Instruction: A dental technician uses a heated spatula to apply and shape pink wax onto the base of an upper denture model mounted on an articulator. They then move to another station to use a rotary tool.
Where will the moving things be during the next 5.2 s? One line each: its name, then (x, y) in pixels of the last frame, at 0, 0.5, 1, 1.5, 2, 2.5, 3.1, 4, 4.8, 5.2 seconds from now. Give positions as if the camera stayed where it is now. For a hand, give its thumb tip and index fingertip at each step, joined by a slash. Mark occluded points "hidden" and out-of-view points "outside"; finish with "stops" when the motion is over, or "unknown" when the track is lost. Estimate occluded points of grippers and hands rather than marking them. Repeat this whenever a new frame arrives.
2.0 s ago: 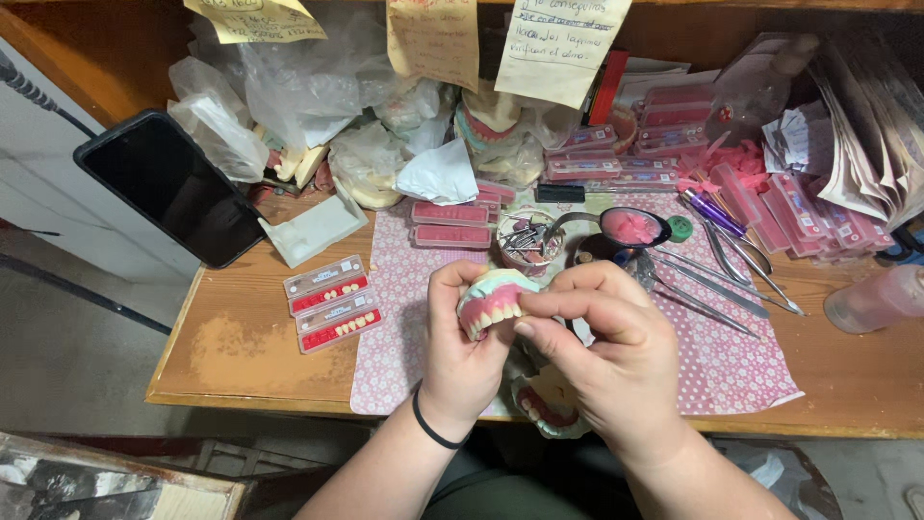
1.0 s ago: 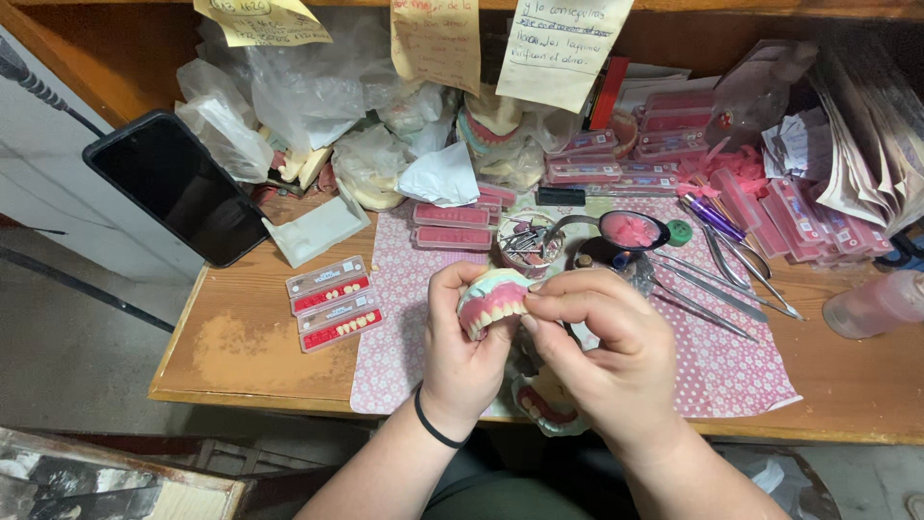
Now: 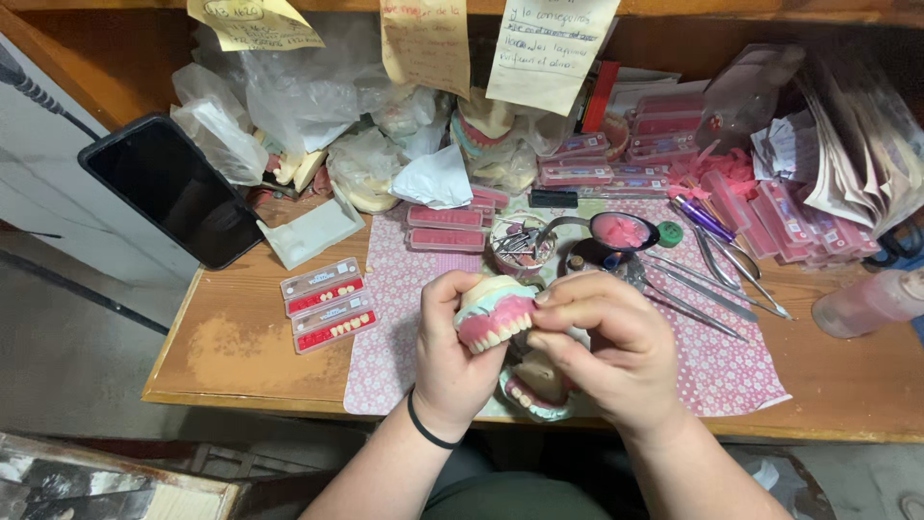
denture model on metal articulator: (513, 341) (524, 353) (527, 356) (530, 356) (528, 353) (532, 353) (508, 333) (512, 340) (512, 352) (511, 351)
left hand: (514, 322)/(474, 281) (523, 368)/(497, 312) (534, 374)/(504, 318) (539, 370)/(508, 317) (538, 360)/(505, 313) (541, 361)/(510, 317) (502, 307)/(474, 256) (506, 344)/(518, 284) (532, 404)/(515, 303) (530, 402)/(516, 303)
right hand: (534, 337)/(540, 321) (561, 359)/(563, 356) (567, 364)/(568, 361) (570, 365)/(568, 358) (561, 368)/(571, 347) (570, 360)/(571, 357) (538, 434)/(550, 324) (517, 405)/(560, 283) (514, 412)/(542, 307) (516, 412)/(541, 315)

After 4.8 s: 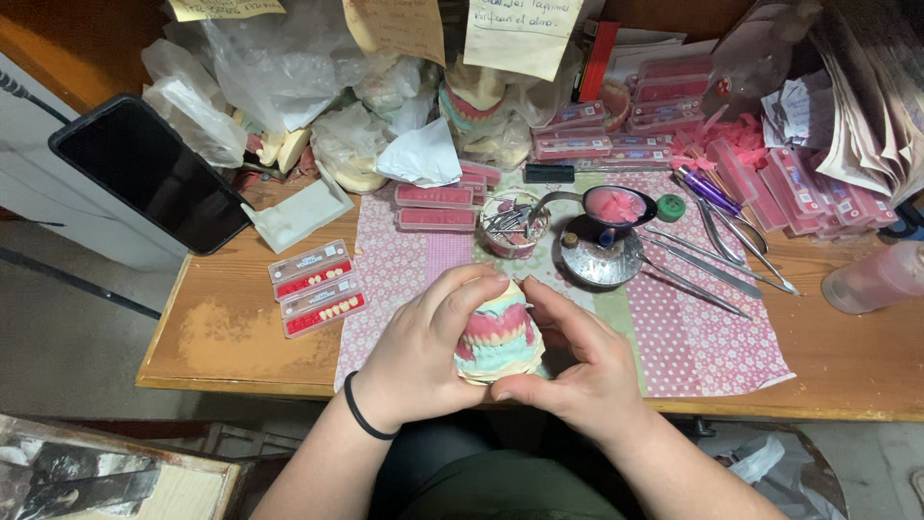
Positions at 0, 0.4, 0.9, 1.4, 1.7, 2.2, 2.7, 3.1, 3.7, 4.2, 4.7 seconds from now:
left hand: (519, 386)/(499, 283) (517, 384)/(500, 283) (509, 375)/(503, 285) (508, 375)/(503, 285) (505, 376)/(501, 284) (515, 400)/(496, 279) (514, 391)/(497, 281) (519, 394)/(497, 280) (513, 390)/(496, 281) (514, 387)/(496, 281) (515, 385)/(470, 273)
right hand: (501, 394)/(531, 286) (502, 395)/(529, 295) (531, 334)/(533, 331) (530, 334)/(536, 334) (537, 336)/(548, 328) (525, 375)/(533, 334) (528, 375)/(531, 335) (524, 377)/(534, 323) (526, 377)/(531, 328) (528, 374)/(531, 326) (529, 380)/(567, 290)

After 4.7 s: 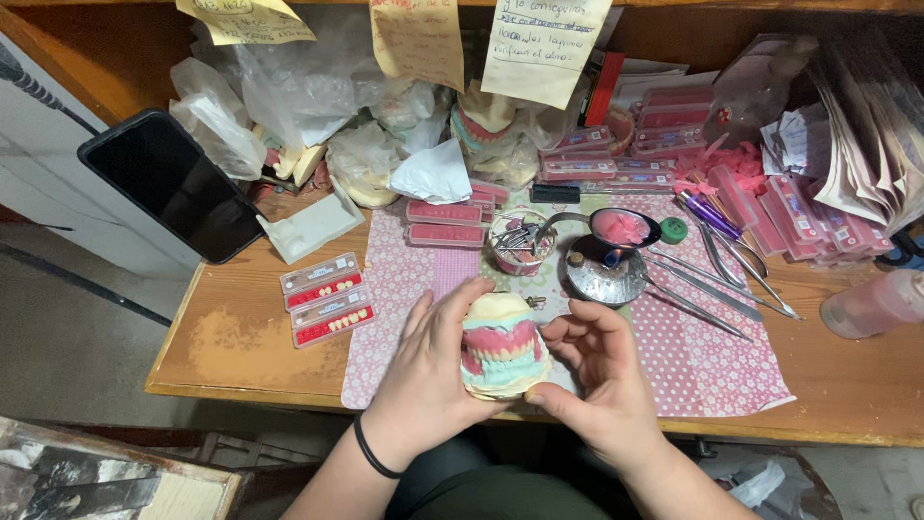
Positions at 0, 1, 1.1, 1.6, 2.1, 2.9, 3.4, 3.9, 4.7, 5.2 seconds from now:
denture model on metal articulator: (502, 344) (497, 345) (488, 344) (485, 345) (494, 358) (509, 345) (503, 336) (514, 342) (520, 347) (520, 351)
metal wax spatula: (700, 312) (700, 312) (700, 312) (705, 286) (709, 288) (697, 285) (691, 284) (718, 287) (715, 274) (715, 278)
left hand: (522, 401)/(480, 289) (510, 389)/(487, 289) (510, 398)/(474, 286) (488, 422)/(452, 274) (498, 440)/(466, 286) (456, 366)/(492, 287) (457, 346)/(470, 279) (461, 318)/(491, 283) (469, 315)/(499, 283) (470, 320)/(498, 283)
right hand: (536, 396)/(574, 309) (533, 397)/(571, 309) (560, 382)/(590, 308) (733, 325)/(727, 323) (719, 318)/(722, 308) (692, 279)/(680, 274) (690, 281)/(678, 274) (722, 283)/(706, 282) (729, 266)/(702, 264) (725, 267)/(702, 266)

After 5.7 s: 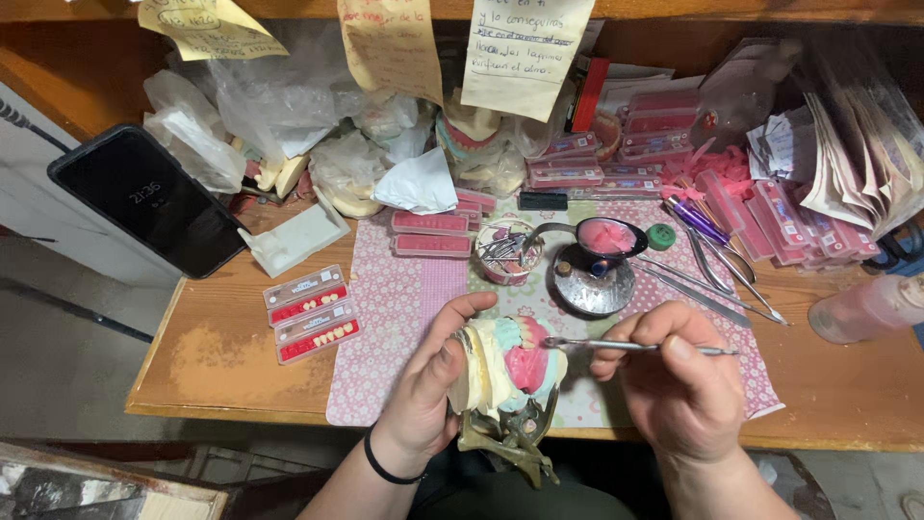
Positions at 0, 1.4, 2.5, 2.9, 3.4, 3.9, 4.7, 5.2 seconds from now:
metal wax spatula: (641, 347) (700, 281) (638, 361) (642, 380) (643, 376) (652, 378) (699, 280) (629, 355)
right hand: (670, 348)/(641, 341) (718, 268)/(692, 268) (659, 368)/(637, 355) (650, 390)/(628, 375) (656, 387)/(629, 369) (671, 388)/(644, 373) (719, 267)/(692, 268) (652, 360)/(624, 349)

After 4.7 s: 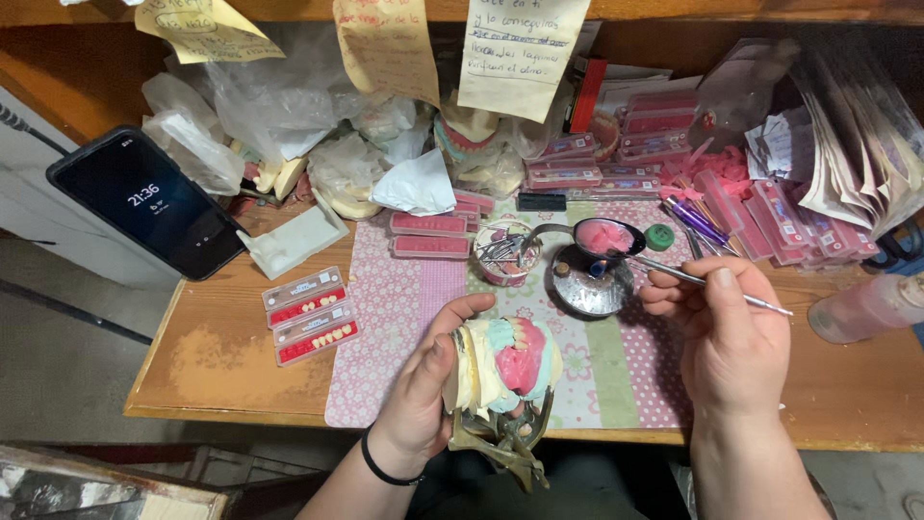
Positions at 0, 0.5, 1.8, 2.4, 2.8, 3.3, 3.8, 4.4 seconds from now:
metal wax spatula: (699, 283) (629, 360) (635, 372) (702, 292) (700, 285) (619, 351) (627, 360) (631, 408)
right hand: (719, 270)/(692, 271) (652, 365)/(624, 354) (661, 380)/(627, 367) (725, 287)/(682, 281) (722, 270)/(688, 271) (644, 359)/(612, 345) (664, 369)/(623, 350) (670, 438)/(619, 400)

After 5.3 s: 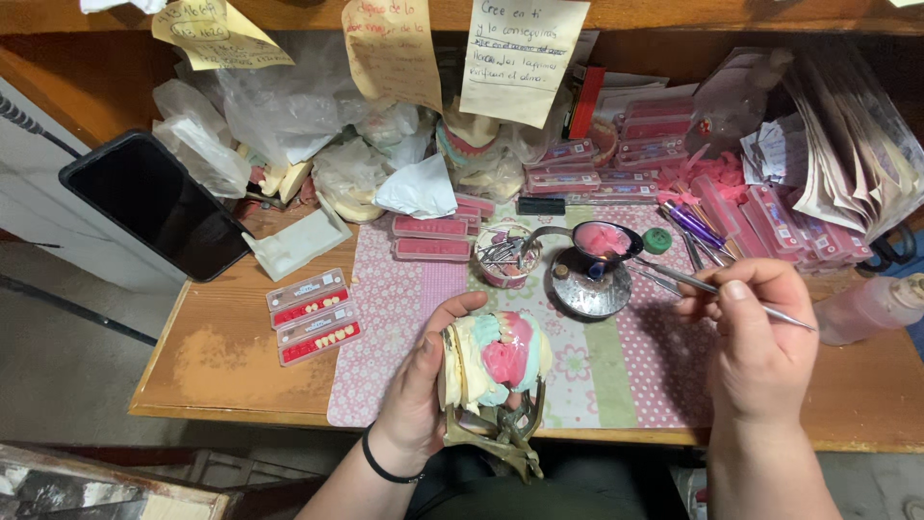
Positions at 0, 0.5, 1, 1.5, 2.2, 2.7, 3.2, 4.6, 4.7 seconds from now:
denture model on metal articulator: (495, 377) (470, 353) (475, 347) (488, 354) (487, 355) (487, 358) (468, 337) (472, 304) (472, 301)
metal wax spatula: (719, 293) (699, 302) (728, 308) (629, 390) (574, 352) (572, 350) (558, 346) (665, 312) (665, 311)
left hand: (433, 339)/(481, 303) (429, 411)/(421, 277) (504, 403)/(425, 288) (516, 403)/(444, 307) (489, 454)/(471, 304) (465, 359)/(500, 299) (407, 289)/(458, 258) (489, 388)/(469, 376) (480, 384)/(463, 372)
right hand: (728, 282)/(725, 281) (706, 352)/(696, 285) (751, 313)/(725, 288) (589, 394)/(578, 372) (509, 406)/(563, 355) (519, 402)/(557, 353) (496, 420)/(549, 364) (664, 306)/(645, 289) (663, 305)/(646, 291)

